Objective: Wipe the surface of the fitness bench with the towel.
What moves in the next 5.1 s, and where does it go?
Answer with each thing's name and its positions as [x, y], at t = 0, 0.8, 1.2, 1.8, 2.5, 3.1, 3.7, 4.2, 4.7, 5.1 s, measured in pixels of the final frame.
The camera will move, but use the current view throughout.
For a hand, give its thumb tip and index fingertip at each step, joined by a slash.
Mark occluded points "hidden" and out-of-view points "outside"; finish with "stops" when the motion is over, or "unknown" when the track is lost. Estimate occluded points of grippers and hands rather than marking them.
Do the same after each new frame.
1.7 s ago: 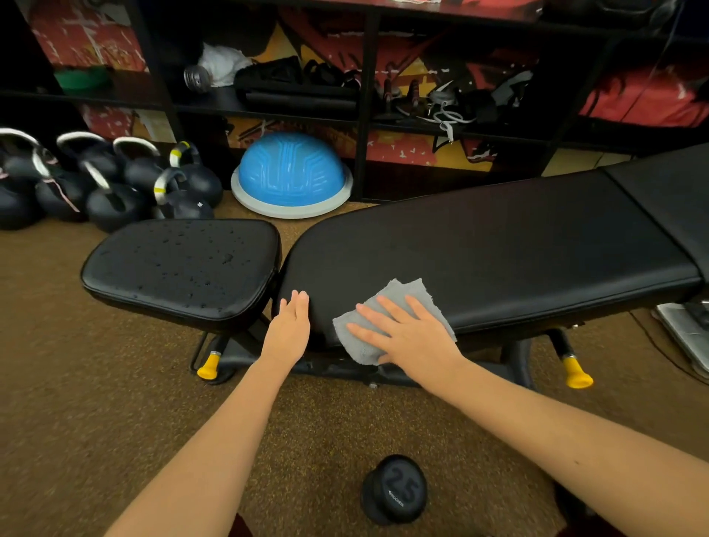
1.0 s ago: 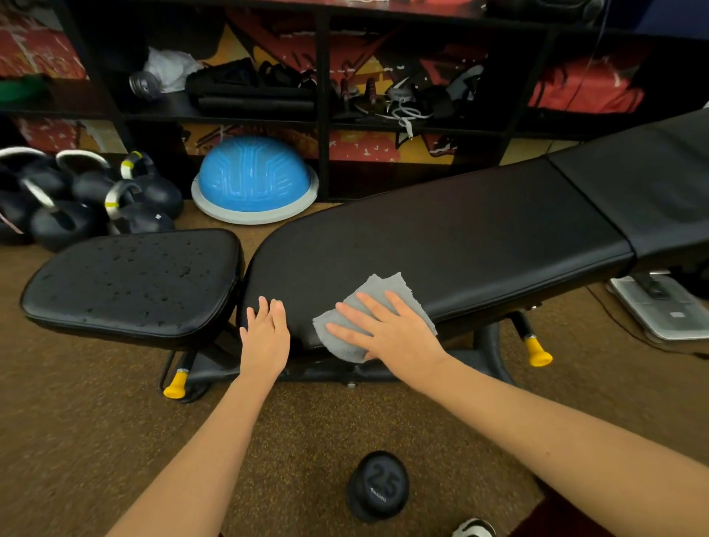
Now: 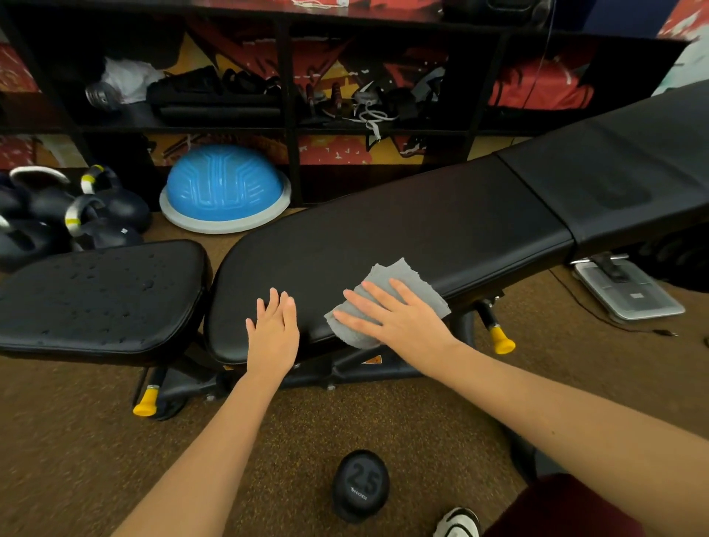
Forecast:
gray towel: [387, 303] [442, 282] [440, 286] [477, 263] [359, 284] [273, 317] [272, 301] [253, 297] [253, 285] [240, 283]
left hand: [287, 300]/[283, 289] [295, 309]/[285, 290] [296, 308]/[285, 288] [295, 307]/[285, 288] [278, 302]/[273, 288] [236, 307]/[230, 291] [278, 299]/[274, 280] [215, 279]/[205, 264] [265, 279]/[259, 262] [252, 274]/[242, 262]
right hand: [392, 337]/[337, 305] [433, 330]/[400, 277] [456, 318]/[398, 286] [456, 308]/[427, 265] [326, 312]/[321, 273] [258, 320]/[251, 272] [282, 263]/[266, 238] [278, 267]/[257, 235] [288, 255]/[279, 218] [269, 261]/[261, 226]

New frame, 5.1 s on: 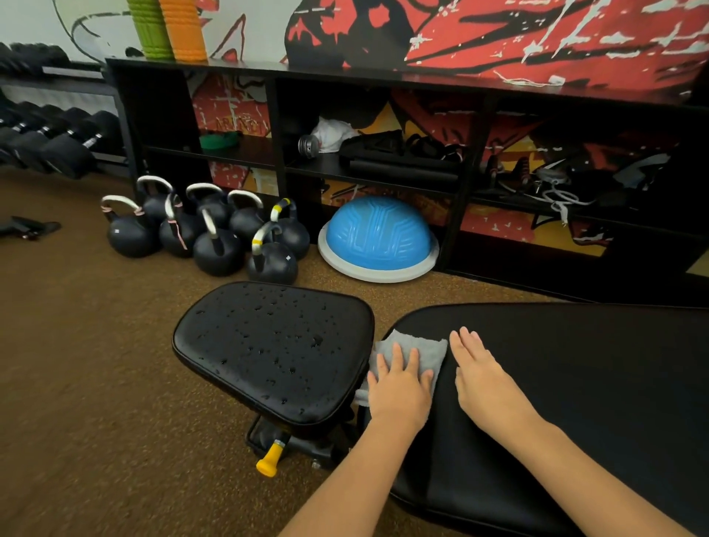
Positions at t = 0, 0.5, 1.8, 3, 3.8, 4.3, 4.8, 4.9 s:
gray towel: [402, 369] [405, 371] [344, 328] [337, 345] [333, 338] [326, 311] [323, 326] [329, 322]
left hand: [427, 369]/[413, 345] [344, 353]/[331, 330] [284, 352]/[274, 324] [283, 351]/[272, 324] [282, 351]/[267, 323] [280, 351]/[267, 325] [279, 355]/[268, 321] [284, 350]/[268, 327]
right hand: [457, 365]/[456, 319] [369, 366]/[385, 332] [323, 327]/[328, 302] [319, 348]/[319, 318] [316, 341]/[314, 313] [305, 313]/[309, 289] [306, 331]/[303, 304] [312, 325]/[311, 300]

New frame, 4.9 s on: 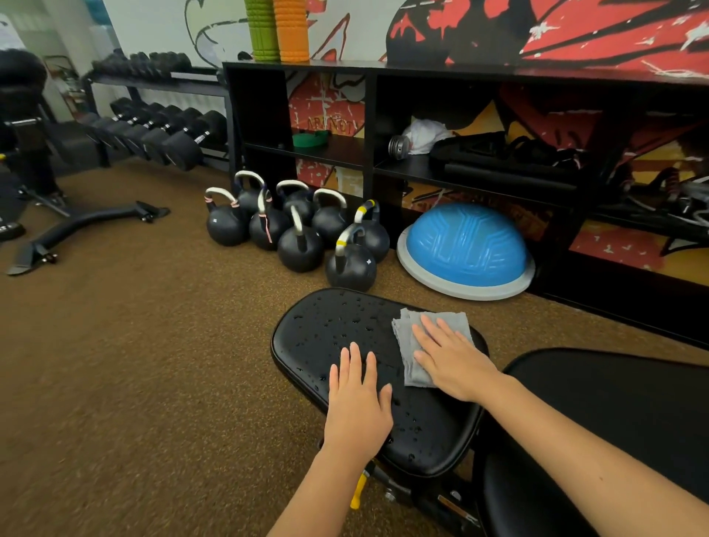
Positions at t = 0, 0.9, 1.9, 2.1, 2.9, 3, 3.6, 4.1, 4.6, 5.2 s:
gray towel: [432, 347] [403, 335] [392, 325] [381, 318] [357, 311] [348, 308] [355, 312] [319, 323] [326, 308] [336, 329]
left hand: [395, 380]/[368, 345] [379, 380]/[356, 378] [411, 327]/[413, 304] [400, 317]/[397, 297] [380, 304]/[370, 288] [371, 302]/[358, 285] [377, 309]/[369, 291] [345, 316]/[328, 298] [352, 305]/[338, 287] [366, 324]/[346, 304]
right hand: [417, 350]/[414, 319] [390, 340]/[386, 310] [440, 360]/[444, 325] stops

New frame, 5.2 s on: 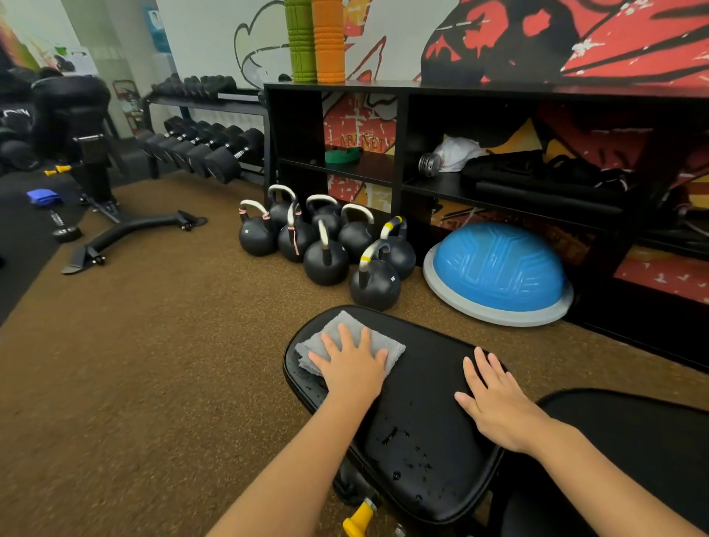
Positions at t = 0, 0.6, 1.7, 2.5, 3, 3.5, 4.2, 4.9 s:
gray towel: [350, 349] [324, 356] [322, 354] [335, 370] [354, 398] [351, 390] [368, 387] [405, 440]
left hand: [382, 346]/[362, 323] [354, 345]/[326, 326] [280, 332]/[283, 320] [300, 343]/[306, 329] [306, 350]/[307, 334] [306, 358]/[305, 334] stops
right hand: [457, 390]/[465, 353] [457, 390]/[465, 353] [288, 362]/[280, 343] [307, 383]/[302, 348] [331, 416]/[315, 382] [321, 405]/[312, 370] [338, 400]/[333, 364] [377, 453]/[364, 412]

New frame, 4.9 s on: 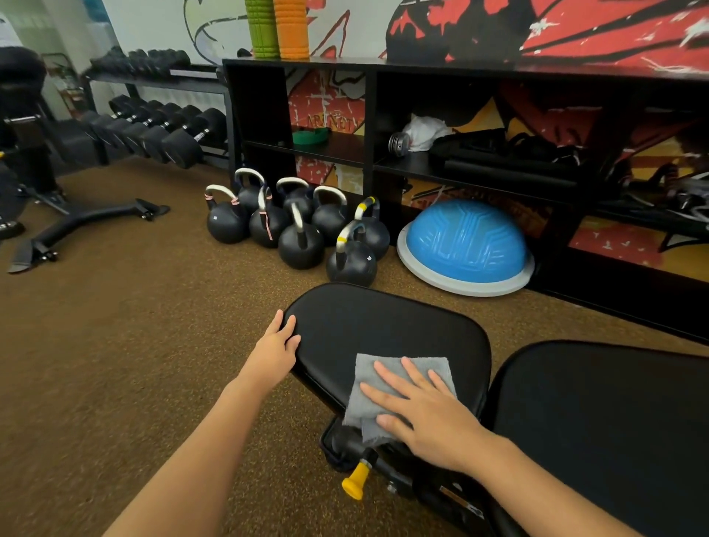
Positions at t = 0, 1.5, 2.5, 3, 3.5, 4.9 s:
gray towel: [399, 397] [428, 402] [406, 436] [404, 434] [397, 422] [396, 415]
left hand: [296, 334]/[292, 313] [460, 413]/[453, 371] [447, 480]/[437, 403] [427, 450]/[423, 397] [434, 426]/[411, 377] [312, 403]/[318, 366]
right hand: [374, 411]/[359, 378] [490, 399]/[479, 356] [449, 413]/[443, 358] [449, 436]/[442, 377] [442, 403]/[442, 357] [394, 499]/[369, 405]

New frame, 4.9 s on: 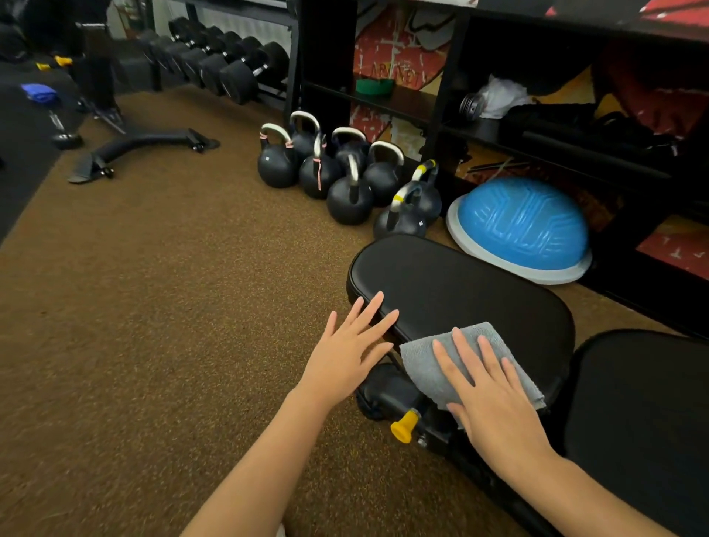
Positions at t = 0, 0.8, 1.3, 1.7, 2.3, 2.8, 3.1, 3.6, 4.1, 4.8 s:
gray towel: [470, 370] [459, 360] [407, 314] [388, 305] [410, 316] [408, 308] [439, 338] [493, 369] [503, 393] [496, 384]
left hand: [389, 342]/[397, 308] [369, 282]/[381, 280] [365, 257]/[372, 257] [367, 249]/[375, 254] [370, 256]/[373, 250] [371, 262]/[376, 253] [375, 275]/[382, 264] [389, 286]/[395, 274] [399, 302]/[404, 286] [406, 296]/[405, 287]
right hand: [457, 446]/[443, 356] [442, 429]/[436, 344] [387, 349]/[375, 291] [368, 362]/[359, 310] [398, 376]/[375, 330] [383, 337]/[375, 283] [409, 393]/[415, 325] [462, 360]/[469, 363] [486, 394]/[483, 384] [480, 381]/[471, 380]

